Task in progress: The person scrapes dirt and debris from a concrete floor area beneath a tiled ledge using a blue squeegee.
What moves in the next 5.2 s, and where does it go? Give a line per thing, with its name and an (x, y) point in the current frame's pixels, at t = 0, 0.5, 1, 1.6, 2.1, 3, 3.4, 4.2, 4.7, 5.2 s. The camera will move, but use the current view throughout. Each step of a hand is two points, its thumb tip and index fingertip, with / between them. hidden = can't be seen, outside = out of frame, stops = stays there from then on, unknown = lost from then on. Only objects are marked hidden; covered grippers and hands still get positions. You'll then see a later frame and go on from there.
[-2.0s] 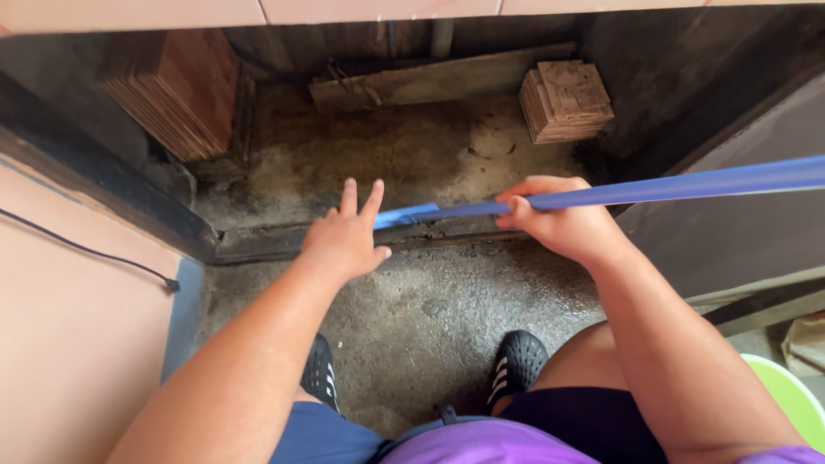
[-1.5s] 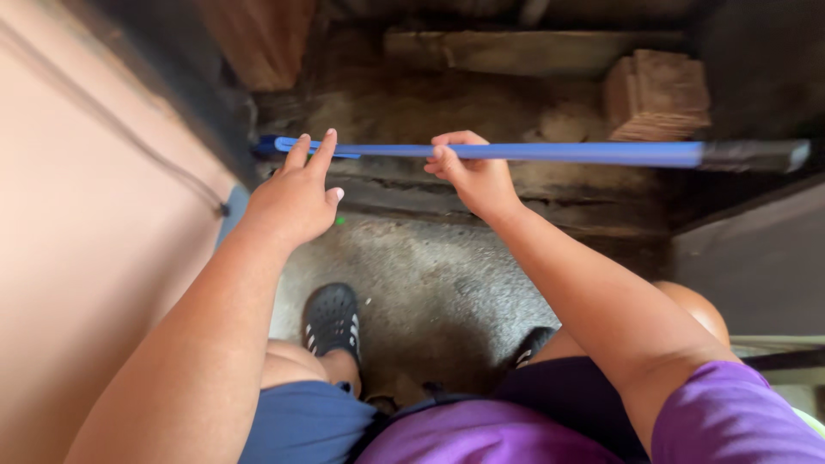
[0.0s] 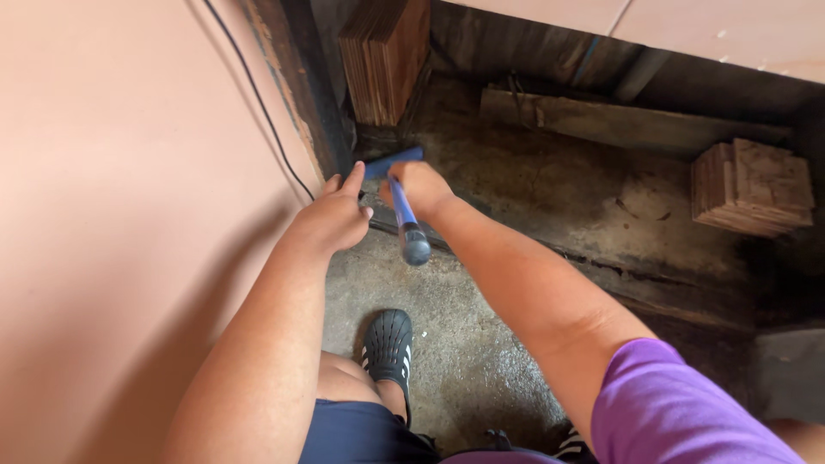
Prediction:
blue long-handled squeegee brush: (404, 206) (496, 156) (495, 198) (546, 215) (419, 199) (497, 238) (639, 268) (532, 195) (478, 220) (491, 162)
left hand: (364, 210)/(355, 163) (373, 212)/(366, 161) (381, 216)/(375, 165) (397, 227)/(394, 177) (386, 232)/(376, 184) (426, 224)/(423, 173) (459, 247)/(459, 190) (468, 237)/(460, 153) (455, 232)/(446, 161) (448, 216)/(435, 147)
right hand: (384, 187)/(395, 187) (432, 170)/(432, 159) (442, 193)/(442, 181) (479, 215)/(479, 205) (396, 182)/(400, 180) (469, 216)/(469, 206) (569, 257)/(562, 237) (496, 160)/(507, 145) (459, 184)/(462, 168) (460, 128)/(467, 118)

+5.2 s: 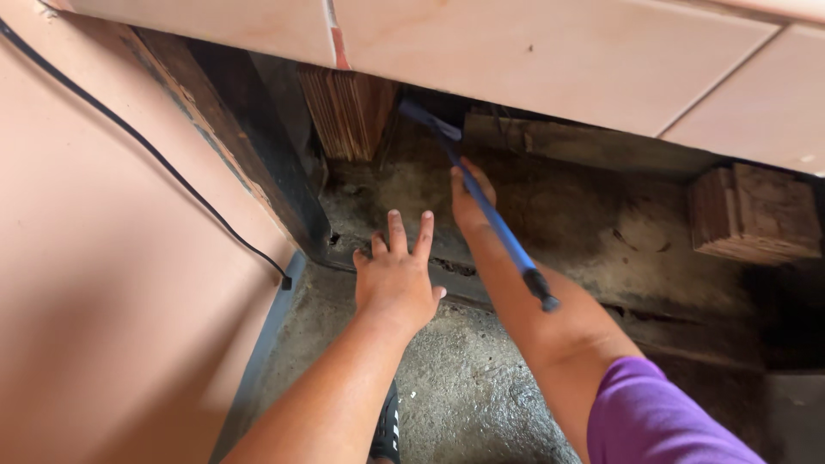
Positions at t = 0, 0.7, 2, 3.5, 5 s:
blue long-handled squeegee brush: (487, 209) (522, 245) (580, 319) (527, 289) (608, 332)
left hand: (440, 291)/(425, 211) (443, 298)/(424, 219) (494, 306)/(489, 219) (473, 300)/(461, 219) (538, 319)/(547, 232)
right hand: (453, 171)/(460, 160) (481, 222)/(477, 207) (555, 277)/(553, 266) (511, 244)/(509, 233) (585, 289)/(580, 281)

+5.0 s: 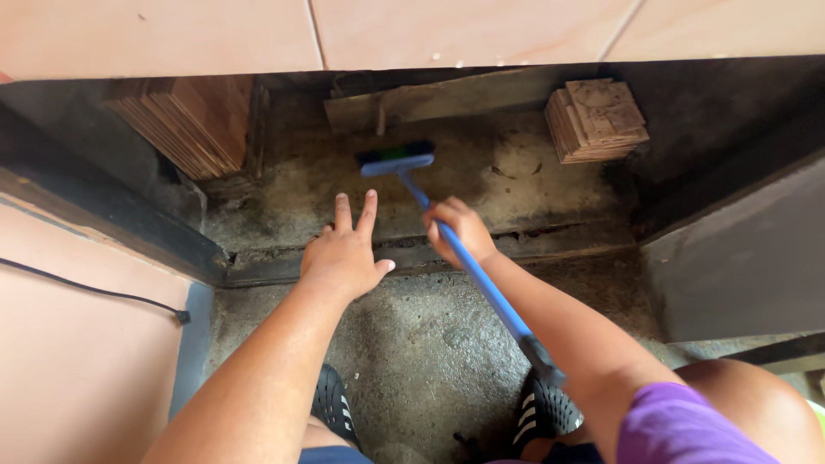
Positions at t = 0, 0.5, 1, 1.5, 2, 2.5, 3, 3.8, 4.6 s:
blue long-handled squeegee brush: (464, 255) (570, 221) (691, 196) (749, 220) (772, 249) (723, 307) (698, 269) (748, 297) (744, 275)
left hand: (389, 268)/(369, 190) (423, 278)/(408, 200) (443, 294)/(435, 213) (494, 311)/(488, 220) (527, 292)/(523, 202) (527, 295)/(545, 214) (532, 302)/(543, 215) (517, 313)/(540, 239) (520, 311)/(544, 238)
right hand: (433, 227)/(428, 222) (521, 201)/(518, 186) (613, 195)/(602, 189) (662, 208)/(650, 207) (705, 230)/(684, 231) (664, 269)/(661, 262) (653, 238)/(657, 226) (686, 262)/(678, 261) (687, 249)/(675, 255)

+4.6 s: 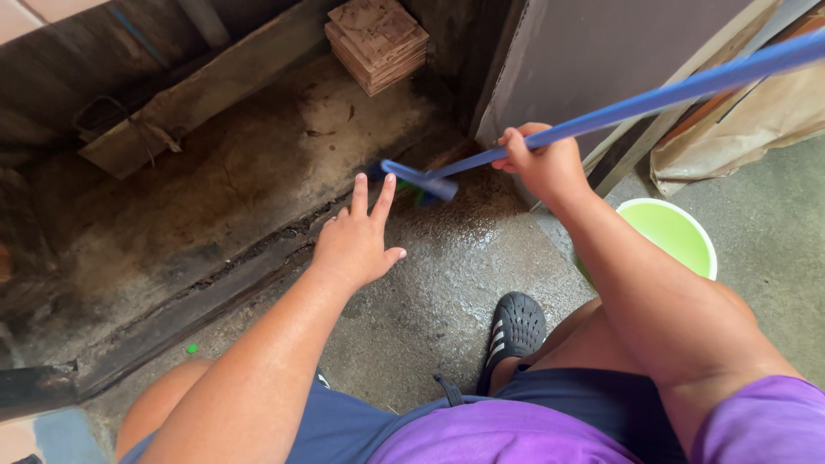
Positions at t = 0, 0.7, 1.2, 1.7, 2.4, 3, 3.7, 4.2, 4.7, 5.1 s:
blue long-handled squeegee brush: (561, 131) (548, 118) (545, 109) (535, 84) (505, 62) (514, 127) (499, 163) (513, 193) (510, 217) (492, 262)
left hand: (401, 255)/(389, 174) (412, 248)/(396, 164) (378, 265)/(358, 184) (384, 248)/(360, 167) (385, 200)/(343, 108) (402, 216)/(368, 116) (369, 295)/(321, 193) (356, 312)/(312, 212) (362, 316)/(322, 213) (376, 340)/(344, 245)
right hand: (511, 128)/(506, 138) (489, 106)/(483, 102) (501, 102)/(496, 100) (488, 87)/(482, 90) (448, 44)/(444, 40) (470, 106)/(468, 105) (443, 148)/(439, 149) (473, 176)/(466, 178) (457, 206)/(453, 207) (439, 232)/(437, 232)

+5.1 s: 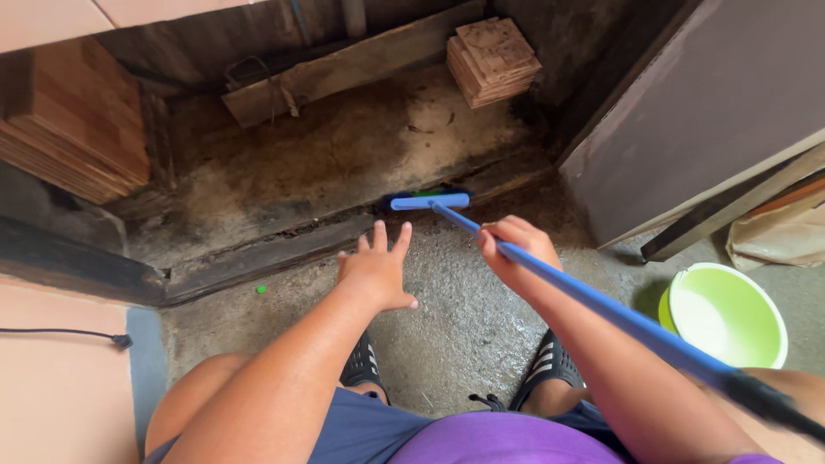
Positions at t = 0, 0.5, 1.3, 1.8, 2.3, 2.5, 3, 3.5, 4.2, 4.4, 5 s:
blue long-handled squeegee brush: (535, 266) (522, 267) (468, 238) (326, 222) (304, 193) (336, 182) (499, 189) (456, 176) (604, 204) (688, 177) (685, 180)
left hand: (413, 309)/(406, 221) (399, 322)/(389, 238) (384, 240)/(392, 232) (315, 223)/(295, 188) (296, 177)/(284, 159) (327, 167)/(312, 154) (468, 201)/(452, 188) (434, 176)/(429, 158) (587, 217)/(589, 175) (577, 243)/(566, 158) (480, 279)/(470, 209)
right hand: (493, 227)/(491, 228) (472, 241)/(470, 241) (485, 239)/(471, 217) (429, 275)/(416, 252) (327, 240)/(330, 220) (362, 224)/(363, 210) (592, 168)/(574, 195) (515, 188)/(505, 192) (629, 210)/(614, 207) (660, 169)/(650, 177) (642, 180)/(638, 190)

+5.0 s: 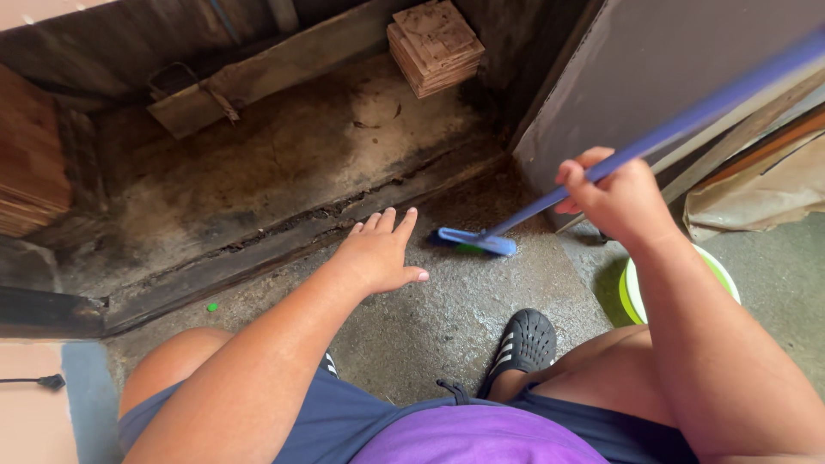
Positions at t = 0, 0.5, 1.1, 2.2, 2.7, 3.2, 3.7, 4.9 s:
blue long-handled squeegee brush: (612, 162) (579, 135) (546, 139) (573, 124) (593, 113) (582, 118) (574, 121) (575, 127)
left hand: (425, 276)/(411, 205) (443, 234)/(433, 149) (403, 226)/(389, 143) (406, 227)/(393, 145) (443, 216)/(426, 135) (443, 216)/(425, 136) (443, 218)/(425, 139) (346, 250)/(332, 170)
right hand: (572, 164)/(570, 175) (533, 116)/(535, 124) (508, 106)/(506, 110) (538, 109)/(531, 105) (548, 106)/(539, 102) (539, 107)/(532, 101) (543, 103)/(531, 101) (525, 117)/(516, 127)

